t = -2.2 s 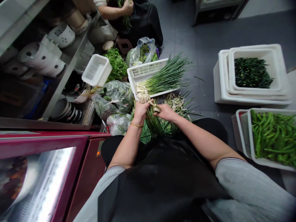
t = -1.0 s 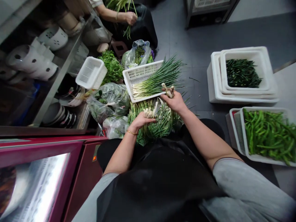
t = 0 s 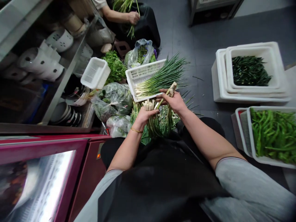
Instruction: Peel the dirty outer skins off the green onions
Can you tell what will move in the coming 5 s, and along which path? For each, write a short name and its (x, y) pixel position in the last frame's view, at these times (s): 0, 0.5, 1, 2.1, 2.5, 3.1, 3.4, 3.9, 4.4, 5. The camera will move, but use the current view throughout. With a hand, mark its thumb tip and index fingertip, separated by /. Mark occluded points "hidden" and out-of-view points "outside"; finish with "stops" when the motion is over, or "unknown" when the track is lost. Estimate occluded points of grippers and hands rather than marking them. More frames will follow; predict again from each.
bunch of peeled green onions: (151, 116) (147, 113) (148, 117) (136, 122) (131, 121) (144, 115) (151, 116) (131, 122) (159, 116) (142, 113)
bunch of unpeeled green onions: (170, 100) (158, 111) (156, 115) (219, 103) (220, 102) (164, 112) (169, 110) (189, 93) (173, 104) (156, 114)
left hand: (160, 111)/(157, 107) (154, 107)/(153, 104) (155, 110)/(153, 109) (141, 123)/(140, 121) (138, 122)/(136, 120) (151, 118)/(151, 111) (157, 121)/(156, 118) (132, 119)/(131, 118) (171, 114)/(167, 105) (146, 103)/(144, 102)
right hand: (160, 92)/(160, 90) (153, 110)/(158, 113) (157, 113)/(155, 112) (201, 96)/(203, 98) (203, 93)/(202, 91) (162, 112)/(164, 112) (166, 114)/(160, 106) (175, 89)/(176, 81) (169, 88)/(165, 88) (152, 116)/(157, 115)

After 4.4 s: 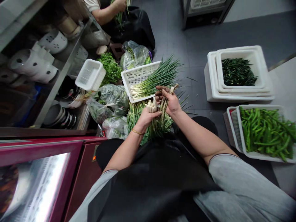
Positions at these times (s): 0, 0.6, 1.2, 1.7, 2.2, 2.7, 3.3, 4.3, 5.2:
bunch of peeled green onions: (153, 115) (137, 112) (142, 116) (139, 113) (141, 118) (140, 120) (145, 118) stops
bunch of unpeeled green onions: (166, 104) (150, 113) (153, 108) (150, 114) (150, 117) (178, 92) (156, 104) (171, 98) (155, 105)
left hand: (164, 112)/(161, 104) (140, 103)/(139, 102) (148, 111)/(147, 107) (144, 108)/(142, 105) (147, 113)/(148, 110) (147, 118)/(145, 116) (151, 116)/(150, 112) (148, 108)/(145, 107) (150, 111)/(148, 105)
right hand: (161, 88)/(157, 88) (147, 116)/(151, 115) (147, 110)/(151, 108) (147, 115)/(153, 115) (152, 116)/(150, 116) (173, 86)/(174, 87) (149, 103)/(150, 104) (161, 87)/(159, 89) (149, 103)/(154, 107)

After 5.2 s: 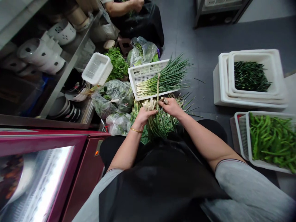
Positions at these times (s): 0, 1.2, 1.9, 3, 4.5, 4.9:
bunch of peeled green onions: (151, 116) (148, 110) (153, 116) (149, 116) (151, 116) (152, 116)
bunch of unpeeled green onions: (165, 105) (178, 101) (168, 106) (172, 106) (181, 99) (167, 103)
left hand: (159, 112)/(156, 105) (157, 104)/(154, 101) (161, 113)/(160, 108) (157, 112)/(155, 107) (159, 110)/(156, 106) (159, 109)/(156, 105)
right hand: (159, 103)/(164, 107) (172, 101)/(170, 104) (161, 107)/(163, 108) (165, 109)/(164, 109) (172, 86)/(167, 86) (157, 104)/(158, 105)

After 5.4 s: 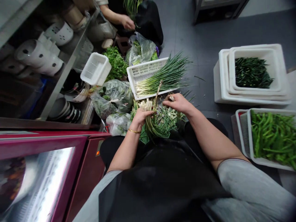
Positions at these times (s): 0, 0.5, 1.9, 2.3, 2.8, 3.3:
bunch of peeled green onions: (148, 117) (151, 117) (147, 117) (142, 118) (152, 114) (150, 114)
bunch of unpeeled green onions: (171, 101) (164, 108) (170, 99) (175, 100) (163, 95) hidden
left hand: (156, 112)/(154, 107) (158, 112)/(156, 106) (154, 117)/(153, 112) (149, 114)/(148, 112) (160, 110)/(157, 106) (155, 110)/(153, 103)
right hand: (161, 105)/(164, 107) (159, 109)/(162, 112) (161, 100)/(162, 100) (171, 82)/(164, 88) (160, 95)/(160, 92) (156, 109)/(156, 112)

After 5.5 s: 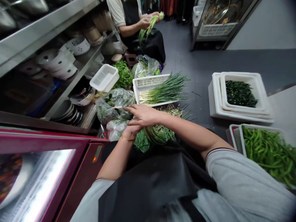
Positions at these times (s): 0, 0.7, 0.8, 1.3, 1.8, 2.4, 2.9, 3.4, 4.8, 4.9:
bunch of peeled green onions: (150, 131) (134, 94) (144, 83) (159, 88) hidden hidden hidden hidden hidden hidden
handful of unpeeled green onions: hidden hidden hidden hidden hidden (138, 121) (137, 118) (139, 118) (160, 115) (160, 116)
left hand: (148, 119)/(146, 115) (122, 78)/(124, 77) (126, 80)/(129, 79) (133, 111)/(133, 112) (144, 120)/(144, 118) (136, 114)/(135, 116) (132, 111)/(136, 113) (135, 113)/(136, 118) (156, 109)/(154, 110) (157, 110)/(153, 112)
right hand: (130, 120)/(125, 106) (144, 109)/(140, 107) (150, 95)/(148, 93) (151, 90)/(151, 86) (152, 116)/(152, 116) (137, 114)/(139, 114) (134, 113)/(137, 114) (139, 115)/(140, 114) (157, 112)/(157, 111) (157, 114)/(157, 112)

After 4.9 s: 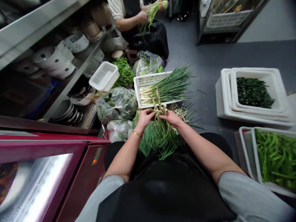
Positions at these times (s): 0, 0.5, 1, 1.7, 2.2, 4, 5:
handful of unpeeled green onions: (161, 118) (202, 120) (182, 120) (171, 121) (172, 120) (191, 115) (173, 119)
left hand: (158, 112)/(154, 113) (140, 101)/(136, 106) (178, 112)/(175, 111) (171, 111)/(167, 111) (171, 110)/(168, 110) unknown
right hand: (159, 116)/(158, 114) (193, 118)/(193, 115) (177, 118)/(176, 115) (170, 122)/(171, 119) (170, 123)/(170, 122) (183, 114)/(184, 112) (163, 117)/(164, 117)

